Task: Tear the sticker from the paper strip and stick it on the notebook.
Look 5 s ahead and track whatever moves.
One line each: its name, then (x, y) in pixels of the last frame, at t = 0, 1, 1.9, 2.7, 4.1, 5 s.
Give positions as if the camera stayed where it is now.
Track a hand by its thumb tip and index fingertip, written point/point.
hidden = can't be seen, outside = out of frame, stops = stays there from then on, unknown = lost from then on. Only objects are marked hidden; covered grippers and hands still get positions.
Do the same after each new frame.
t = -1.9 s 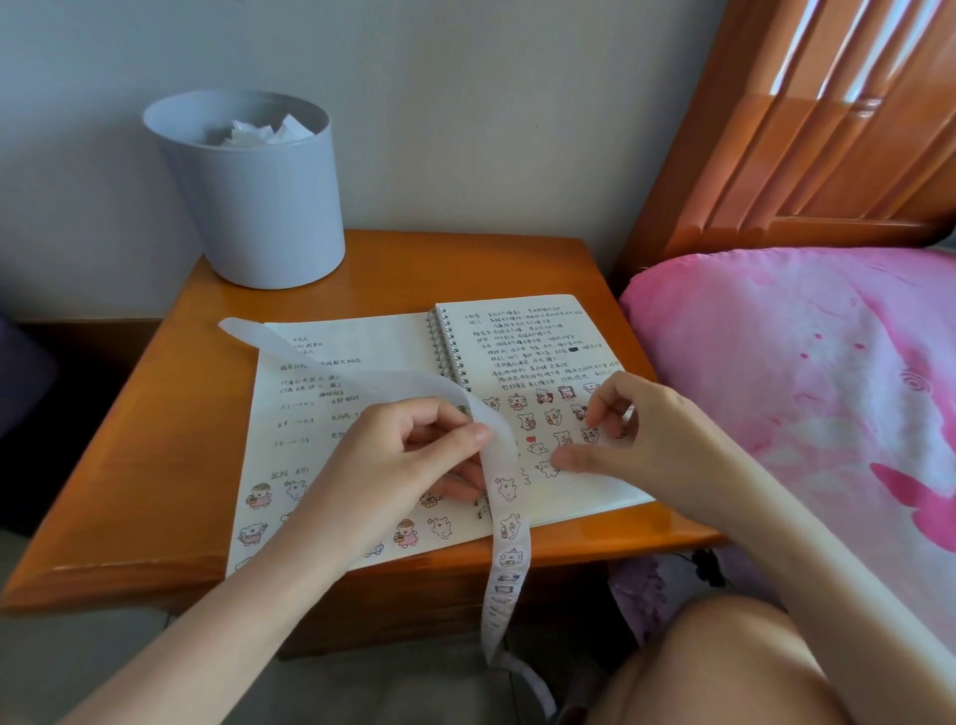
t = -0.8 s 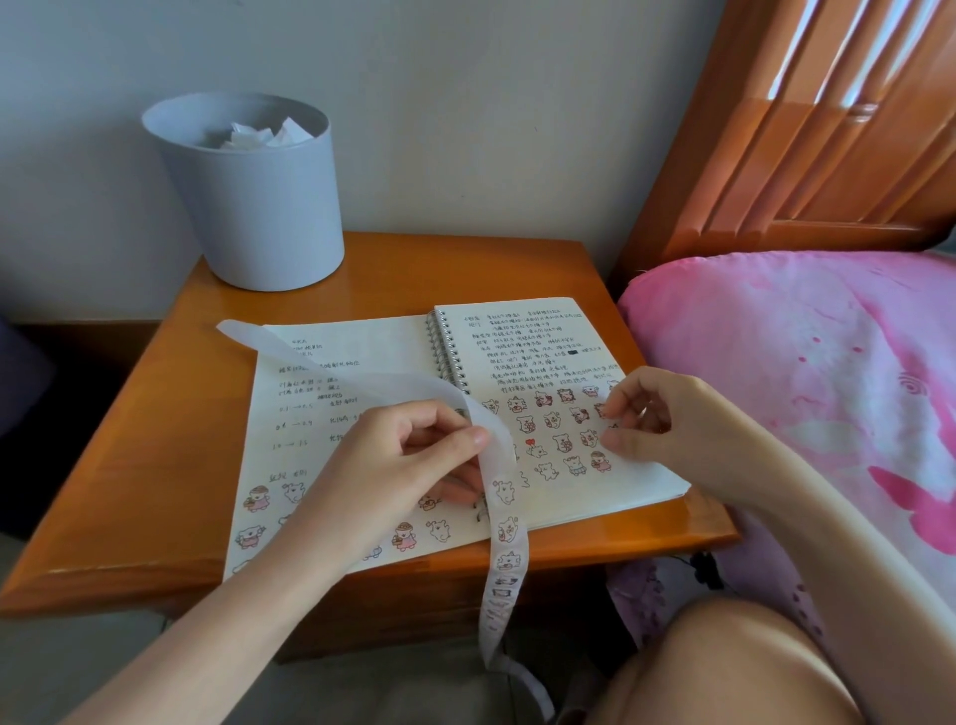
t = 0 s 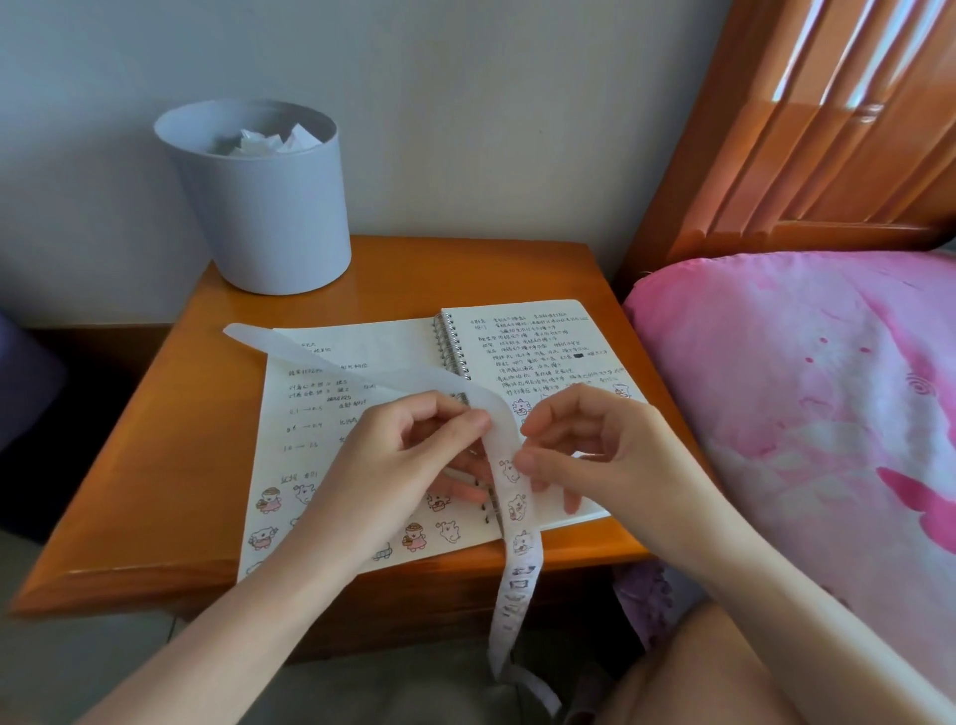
pale cartoon animal sticker: (511, 471) (516, 451) (606, 419) (635, 456) hidden hidden
round pink cartoon sticker: (517, 507) (524, 489) (511, 488) (509, 491) (508, 471) (521, 460)
round cartoon animal sticker: (523, 543) (532, 526) (519, 525) (516, 528) (516, 509) (525, 496)
dark red cartoon sticker: (521, 571) (535, 557) (525, 560) (521, 562) (524, 543) (535, 532)
square cartoon bear sticker: (517, 586) (531, 578) (522, 581) (519, 582) (524, 569) (536, 564)
left hand: (487, 415)/(503, 428) (517, 456)/(520, 446) (489, 431)/(500, 446) (490, 432)/(501, 447) (485, 416)/(496, 426) (514, 447)/(523, 457)
right hand: (511, 460)/(520, 434) (517, 448)/(518, 437) (602, 418)/(601, 419) (617, 444)/(625, 449) (516, 462)/(523, 440) (518, 461)/(519, 446)

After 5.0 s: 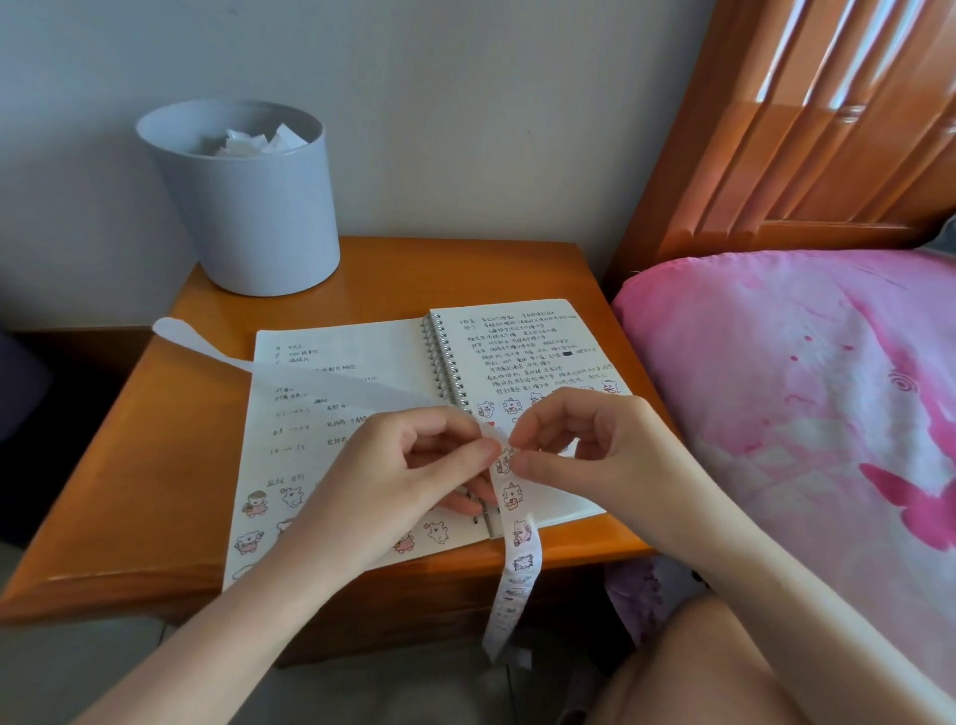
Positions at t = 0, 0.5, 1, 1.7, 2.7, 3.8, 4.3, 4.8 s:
round pink cartoon sticker: (506, 460) (513, 447) (638, 439) (649, 449) (647, 449) hidden hidden hidden
round cartoon animal sticker: (512, 496) (506, 488) (503, 491) (502, 492) (502, 490) (498, 450) (502, 451) (500, 459)
dark red cartoon sticker: (521, 532) (515, 527) (510, 530) (510, 531) (508, 529) (507, 487) (512, 487) (512, 500)
square cartoon bear sticker: (523, 564) (518, 558) (510, 561) (510, 562) (509, 560) (513, 523) (518, 523) (515, 534)
left hand: (500, 447)/(510, 457) (488, 432)/(497, 449) stops
right hand: (505, 461)/(506, 446) (511, 448)/(516, 442) (625, 433)/(630, 437) (638, 443)/(644, 446) (610, 390)/(612, 386) (502, 454)/(499, 439) (505, 442)/(498, 430) (497, 454)/(502, 451)

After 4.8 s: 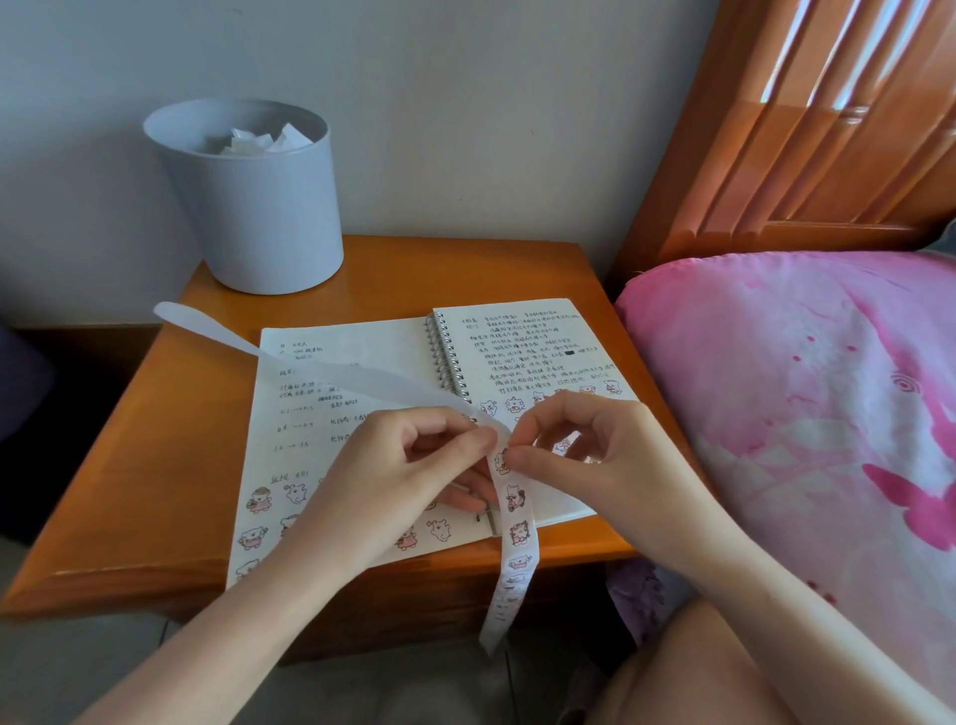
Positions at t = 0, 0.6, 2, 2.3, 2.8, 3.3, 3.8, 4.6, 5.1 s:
long white sticker backing strip: (491, 425) (465, 419) (475, 421) (479, 417) (479, 422) (483, 420) (470, 417) stops
round cartoon animal sticker: (503, 457) (532, 497) (530, 507) stops
dark red cartoon sticker: (515, 498) (479, 476) (491, 474) (495, 463) (501, 457) (500, 464) (563, 471) (560, 499) (559, 501)
square cartoon bear sticker: (518, 532) (483, 513) (495, 509) (506, 499) (512, 493) (513, 499) (490, 486) (495, 494) (495, 496)
small pink cartoon sticker: (520, 562) (486, 549) (497, 544) (512, 533) (520, 528) (521, 537) (500, 522) (503, 532) (504, 535)
left hand: (496, 436)/(512, 452) (457, 417)/(478, 436) (468, 413)/(489, 425) (468, 404)/(489, 416) (499, 439)/(510, 448) (496, 431)/(507, 455) (469, 424)/(486, 443) (475, 429)/(489, 450) (475, 430)/(488, 454)
right hand: (501, 452)/(506, 449) (522, 478)/(527, 482) (523, 425)/(524, 425) (501, 461)/(500, 443) (501, 453)/(498, 437) (502, 455)/(505, 449) (557, 464)/(564, 464) (547, 490)/(552, 486) (544, 494)/(552, 484)

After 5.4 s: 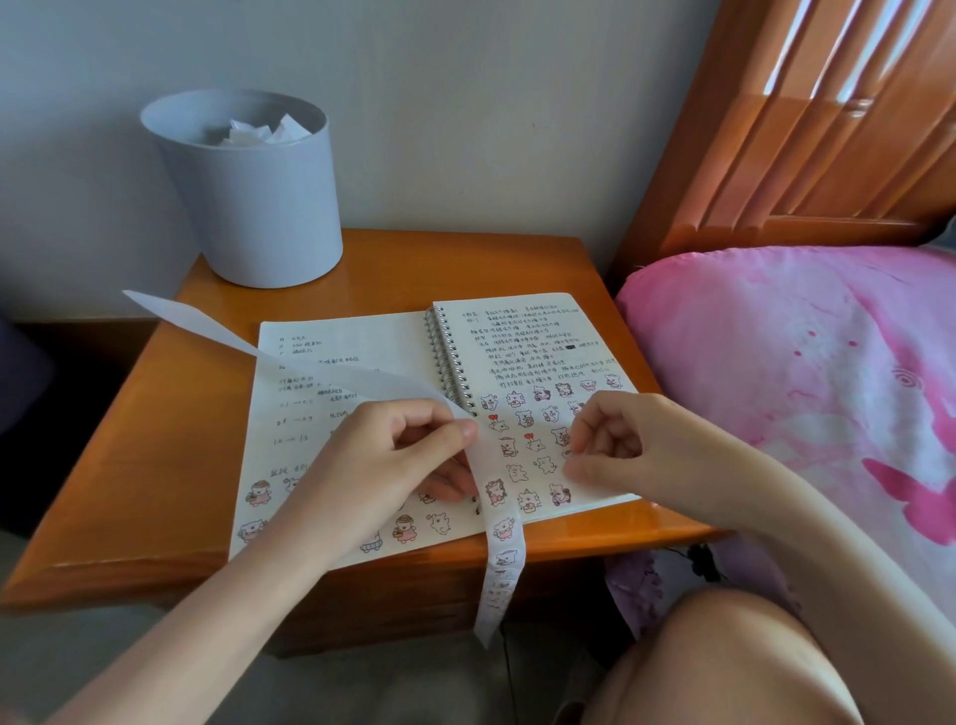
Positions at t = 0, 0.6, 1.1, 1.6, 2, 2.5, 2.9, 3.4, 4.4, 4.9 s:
square cartoon bear sticker: (496, 490) (495, 492) (495, 485) (503, 450) (504, 453) (506, 457) (585, 469) (588, 484) stops
small pink cartoon sticker: (503, 529) (503, 529) (501, 522) (511, 488) (513, 492) (512, 493) (505, 494) stops
small red-outlined cartoon sticker: (506, 558) (506, 558) (504, 553) (517, 522) (518, 526) (516, 527) (511, 529) stops
left hand: (474, 426)/(491, 448) (477, 427)/(491, 447) (474, 415)/(491, 437) (501, 430)/(507, 442) (503, 441)/(511, 445) (497, 431)/(506, 447) (487, 430)/(501, 447) stops
right hand: (548, 471)/(564, 452) (534, 503)/(560, 456) (508, 453)/(516, 441) (505, 452)/(505, 428) (507, 453)/(505, 434) (502, 448)/(506, 444) (573, 463)/(579, 464) (573, 472)/(576, 472) (570, 470)/(586, 447) (568, 490)/(587, 450)

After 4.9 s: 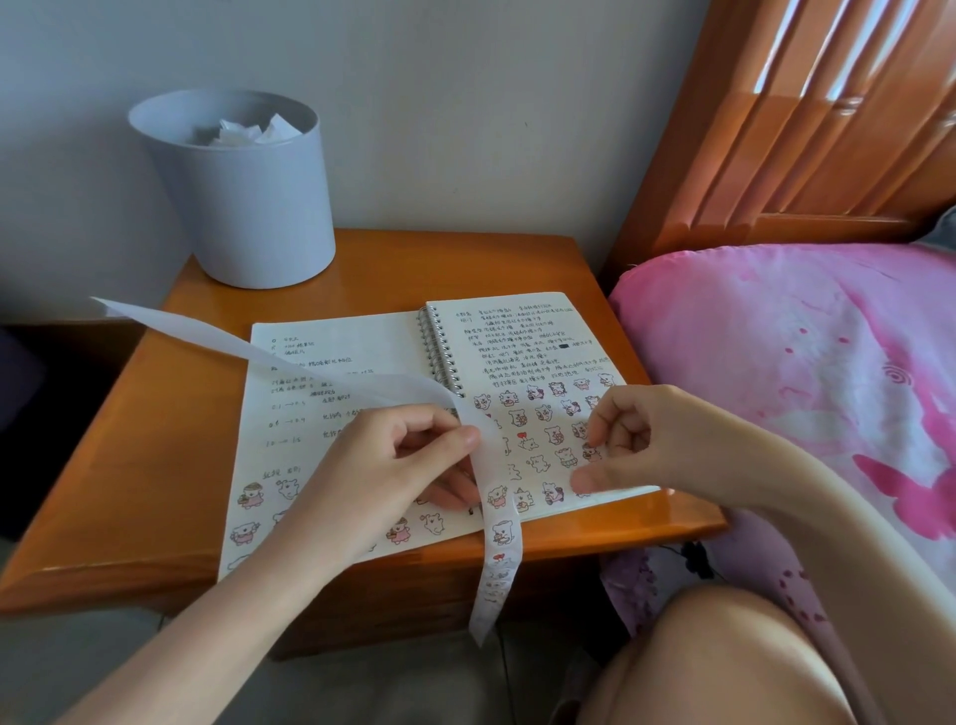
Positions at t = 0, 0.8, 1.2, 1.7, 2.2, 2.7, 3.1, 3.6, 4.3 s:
small pink cartoon sticker: (497, 496) (496, 463) (501, 453) (502, 454) (517, 440) (609, 463) (609, 477) stops
small red-outlined cartoon sticker: (502, 532) (507, 499) (512, 487) (512, 490) (506, 490) stops
left hand: (479, 435)/(493, 450) (467, 405)/(485, 419) (495, 439)/(507, 445) (496, 438)/(510, 444) (486, 427)/(498, 450) (485, 434)/(500, 453) stops
right hand: (561, 489)/(579, 449) (499, 460)/(501, 434) (506, 449)/(499, 433) (503, 448)/(501, 440) (519, 436)/(524, 433) (596, 458)/(601, 464) (597, 473)/(603, 473) (593, 474)/(600, 473) (579, 471)/(608, 450)

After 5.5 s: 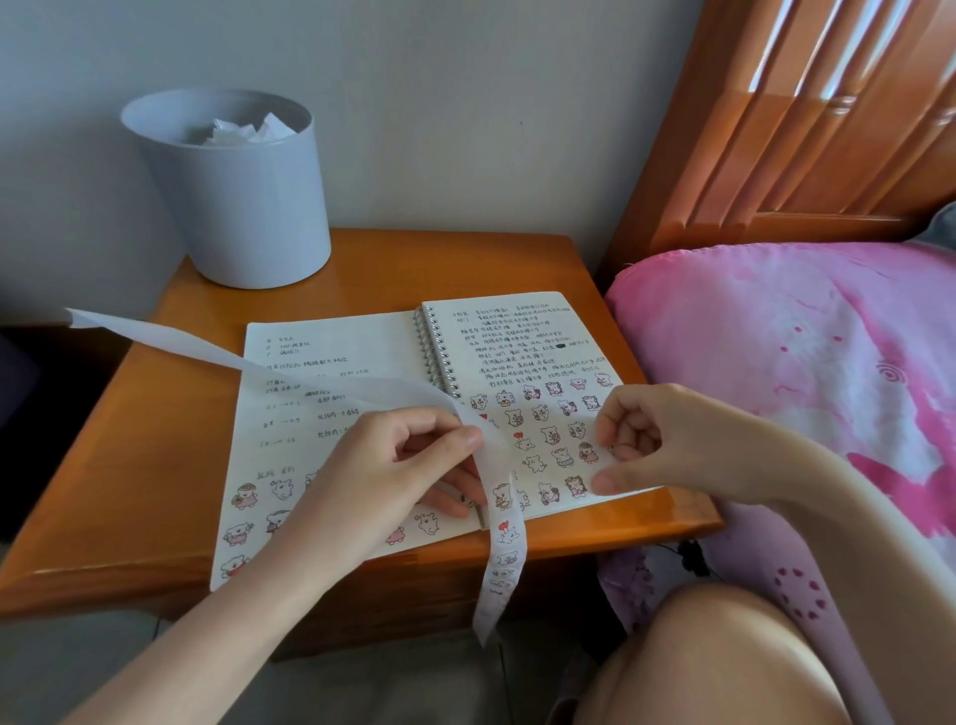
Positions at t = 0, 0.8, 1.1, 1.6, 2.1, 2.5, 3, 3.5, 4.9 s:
small red-outlined cartoon sticker: (502, 496) (500, 490) (495, 468) (503, 444) (507, 454) (506, 455) (618, 450) (631, 471) (627, 472)
left hand: (481, 433)/(499, 451) (478, 427)/(496, 443) (467, 409)/(488, 427) (498, 445)/(504, 447) (507, 442)/(512, 443) (496, 432)/(508, 450) (487, 435)/(502, 452) stops
right hand: (584, 496)/(590, 451) (555, 425)/(560, 427) (500, 467)/(505, 442) (512, 443)/(501, 427) (504, 450)/(503, 439) (499, 446)/(510, 443) (607, 448)/(610, 448) (618, 466)/(622, 469) (626, 479)/(629, 450)

